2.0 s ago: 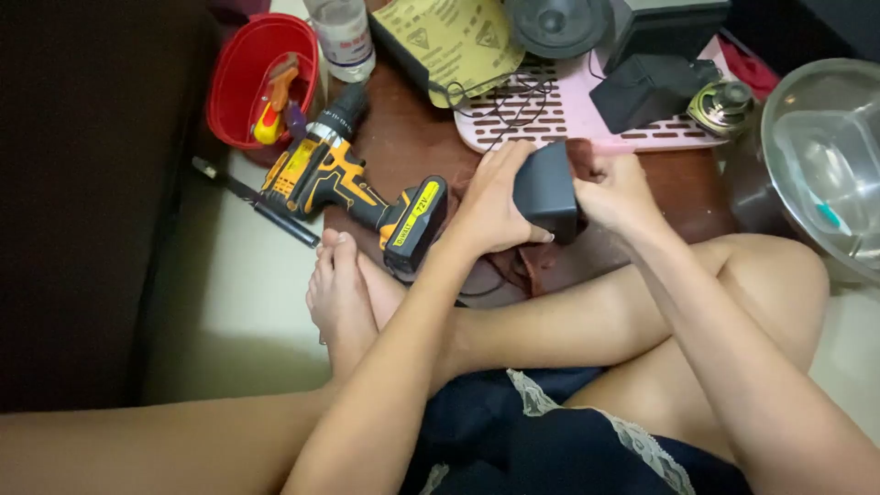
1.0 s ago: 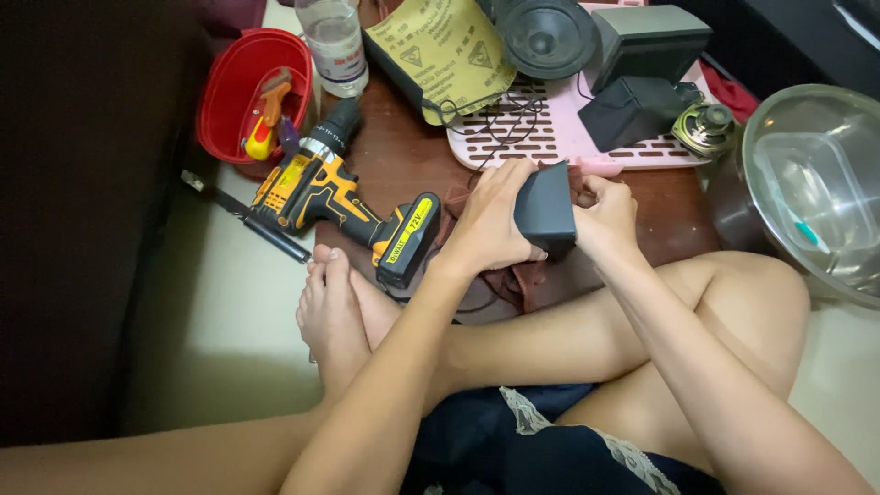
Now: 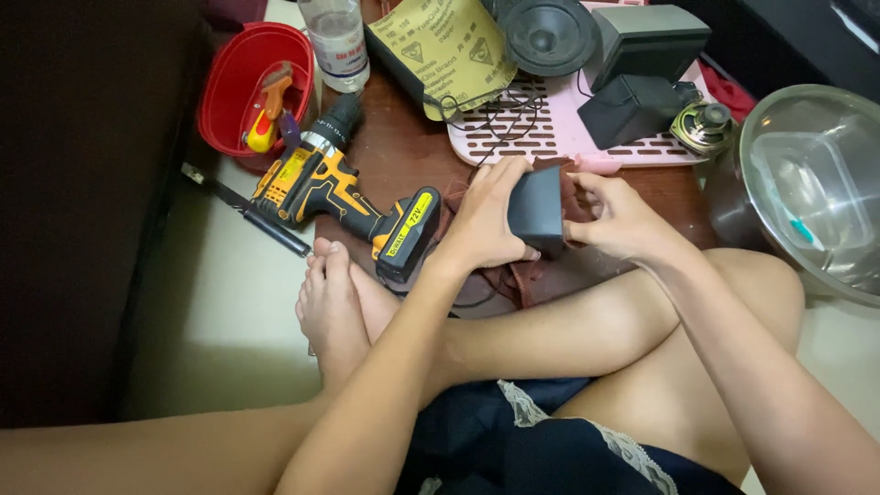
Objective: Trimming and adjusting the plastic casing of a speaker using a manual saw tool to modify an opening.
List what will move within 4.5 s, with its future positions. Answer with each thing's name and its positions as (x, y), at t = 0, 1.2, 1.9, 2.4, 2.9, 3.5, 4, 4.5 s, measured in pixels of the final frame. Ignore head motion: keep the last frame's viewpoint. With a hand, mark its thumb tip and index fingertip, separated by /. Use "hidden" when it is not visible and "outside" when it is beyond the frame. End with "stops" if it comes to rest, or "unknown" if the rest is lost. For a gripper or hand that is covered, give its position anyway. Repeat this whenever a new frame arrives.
brown cloth: (575, 197) (566, 187) (574, 181) (572, 196) (568, 170) (583, 201) (584, 199) (588, 188)
left hand: (534, 261)/(534, 176) (531, 261)/(528, 173) (530, 260)/(526, 174) (529, 263)/(529, 177) (532, 257)/(524, 175) (516, 252)/(541, 189) (517, 247)/(541, 183) (531, 267)/(538, 190)
right hand: (553, 229)/(549, 186) (539, 206)/(542, 172) (549, 194)/(549, 192) (547, 228)/(556, 176) (542, 181)/(555, 196) (563, 246)/(545, 195) (548, 217)/(552, 196) (564, 185)/(568, 207)

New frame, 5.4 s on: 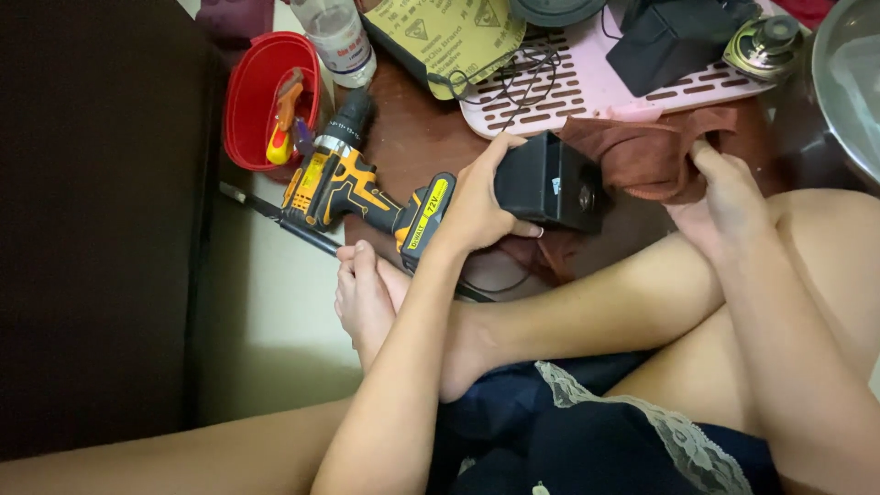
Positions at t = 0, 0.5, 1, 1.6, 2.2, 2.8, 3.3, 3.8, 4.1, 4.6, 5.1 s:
black plastic speaker casing: (550, 183) (555, 184) (570, 187) (568, 184) (523, 150) (572, 177) (571, 169) (574, 169) (587, 166) (562, 143) (528, 202)
brown cloth: (646, 157) (640, 164) (613, 170) (615, 174) (561, 178) (666, 169) (660, 168) (660, 169) (662, 166) (651, 174) (591, 152)
left hand: (529, 238)/(528, 153) (533, 239)/(536, 150) (555, 244)/(568, 156) (544, 234)/(554, 153) (517, 207)/(502, 140) (489, 146)/(496, 142) (501, 208)/(486, 174) (498, 208)/(481, 172) (567, 177)/(499, 95) (542, 207)/(516, 131) (516, 250)/(494, 195)
right hand: (695, 136)/(666, 128) (658, 177)/(646, 161) (574, 195)/(576, 177) (584, 198)/(586, 181) (557, 162)/(568, 123) (650, 146)/(643, 146) (653, 135)/(633, 138) (655, 139)/(633, 143) (653, 145)/(637, 152) (670, 138)/(649, 138) (573, 140)/(590, 140)

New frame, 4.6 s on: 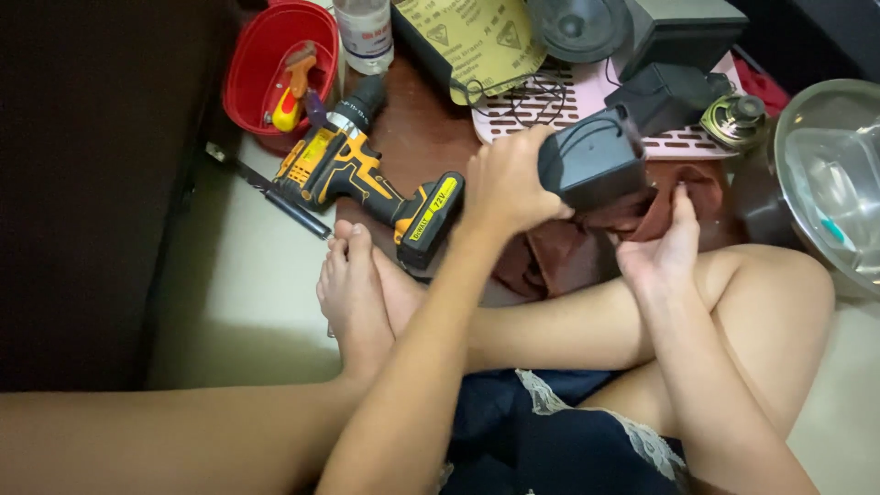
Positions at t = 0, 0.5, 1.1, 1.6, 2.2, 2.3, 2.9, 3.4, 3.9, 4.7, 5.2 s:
black plastic speaker casing: (593, 161) (552, 210) stops
brown cloth: (660, 203) (616, 174) (565, 160) (549, 160) (628, 162) (631, 176) (575, 162) (575, 165) (575, 169) (579, 163) (598, 180)
left hand: (563, 217)/(551, 142) (532, 253)/(520, 198) (529, 258)/(517, 202) (532, 257)/(517, 200) (525, 247)/(517, 199) (525, 248)/(514, 198) (536, 255)/(517, 199) (538, 257)/(520, 200) stops
right hand: (686, 174)/(661, 172) (607, 159)/(611, 164) (537, 185)/(562, 182) (535, 181)/(567, 174) (638, 152)/(620, 147) (640, 167)/(630, 164) (563, 163)/(568, 170) (572, 174)/(573, 180) (580, 175)/(576, 177) (570, 179)/(580, 180) (587, 199)/(597, 222)

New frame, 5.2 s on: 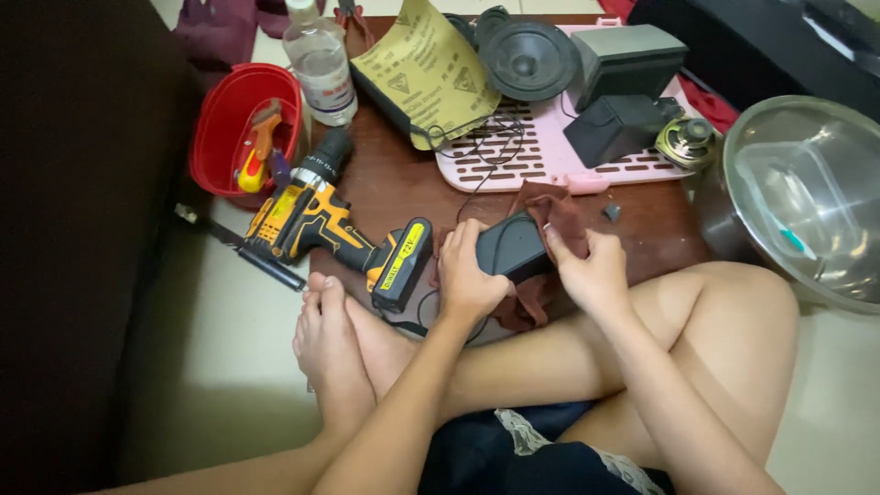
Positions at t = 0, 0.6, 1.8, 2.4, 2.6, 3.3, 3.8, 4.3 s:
black plastic speaker casing: (512, 249) (519, 245) (480, 178) (481, 191) (471, 187) (537, 212) (498, 194) (485, 185)
brown cloth: (555, 216) (554, 206) (540, 222) (554, 212) (539, 214) (584, 128) (547, 205) (537, 188)
left hand: (507, 288)/(490, 240) (504, 279)/(493, 235) (492, 230)/(490, 195) (497, 227)/(492, 194) (495, 222)/(486, 197) (528, 251)/(535, 215) (494, 231)/(501, 190) (493, 224)/(493, 190)
right hand: (547, 234)/(559, 254) (546, 212)/(544, 228) (514, 227)/(503, 267) (531, 219)/(521, 246) (524, 235)/(517, 271) (594, 137)/(581, 119) (510, 197)/(506, 194) (497, 189)/(514, 189)

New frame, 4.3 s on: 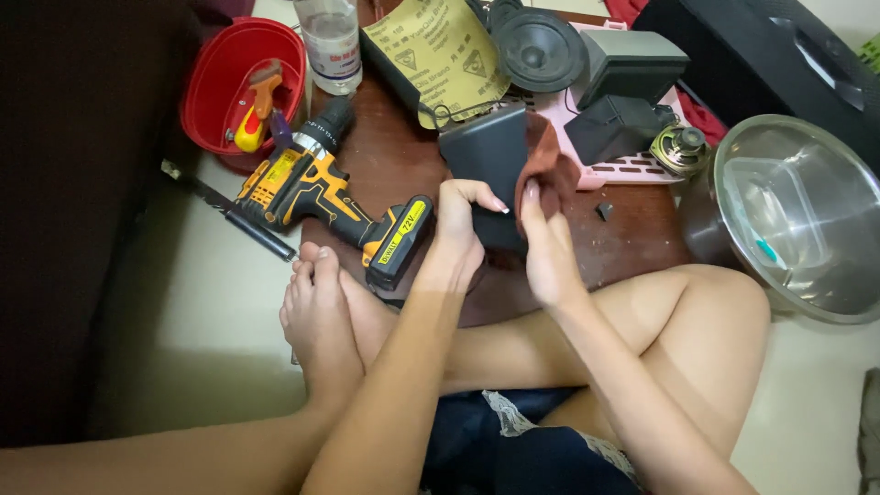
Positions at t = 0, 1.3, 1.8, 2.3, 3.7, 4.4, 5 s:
black plastic speaker casing: (488, 166) (599, 146) (632, 138) (601, 155) (533, 157) (516, 181) (539, 186)
brown cloth: (546, 172) (550, 242) (535, 238) (533, 245) (591, 173) (563, 110) (610, 125)
left hand: (494, 207)/(495, 173) (501, 168)/(498, 139) (517, 135)/(570, 150) (505, 133)/(521, 138) (551, 121)/(520, 138) (535, 127)/(468, 142) (580, 154)/(509, 140)
right hand: (510, 168)/(519, 172) (616, 206)/(610, 160) (657, 177)/(621, 161) (637, 168)/(602, 169) (568, 162)/(571, 187) (547, 115)/(536, 128) (580, 99)/(595, 122)

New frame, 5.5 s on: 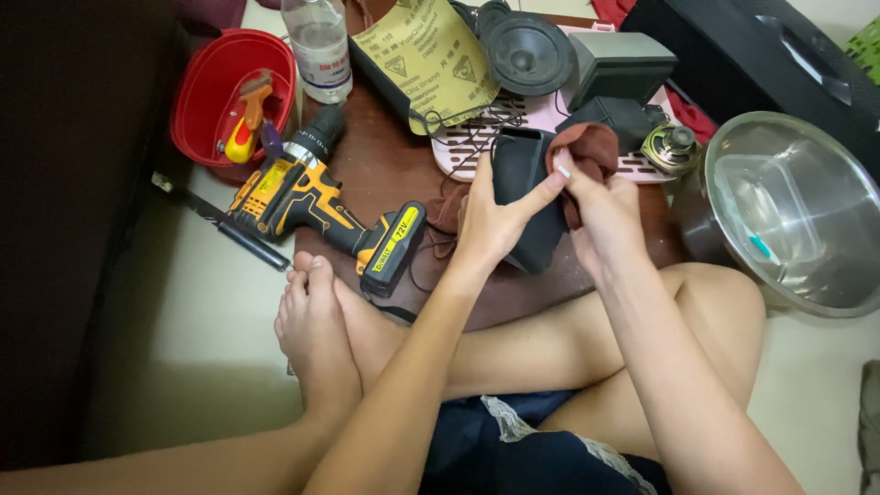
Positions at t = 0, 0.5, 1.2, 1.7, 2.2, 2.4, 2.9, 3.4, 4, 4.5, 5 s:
black plastic speaker casing: (529, 197) (535, 195) (541, 193) (530, 199) (503, 171) (502, 162) (508, 168) (517, 139) (520, 162) (550, 198) (556, 210)
brown cloth: (587, 158) (610, 155) (604, 150) (587, 166) (544, 207) (523, 206) (559, 178) (566, 195) (615, 202) (627, 199) (620, 215)
left hand: (578, 172)/(505, 147) (574, 184)/(520, 150) (582, 222)/(530, 143) (564, 221)/(517, 150) (498, 137)/(467, 146) (483, 135)/(485, 153) (477, 129)/(488, 133) (529, 118)/(486, 124) (489, 90)/(483, 129) (517, 151)/(531, 186) (525, 168)/(527, 216)
right hand: (552, 138)/(565, 153) (586, 128)/(594, 146) (568, 127)/(591, 131) (564, 131)/(573, 145) (546, 172)/(548, 174) (517, 174)/(543, 159) (554, 168)/(534, 162) (548, 161)/(570, 150) (640, 162)/(617, 154) (636, 182)/(605, 147) (625, 215)/(625, 196)

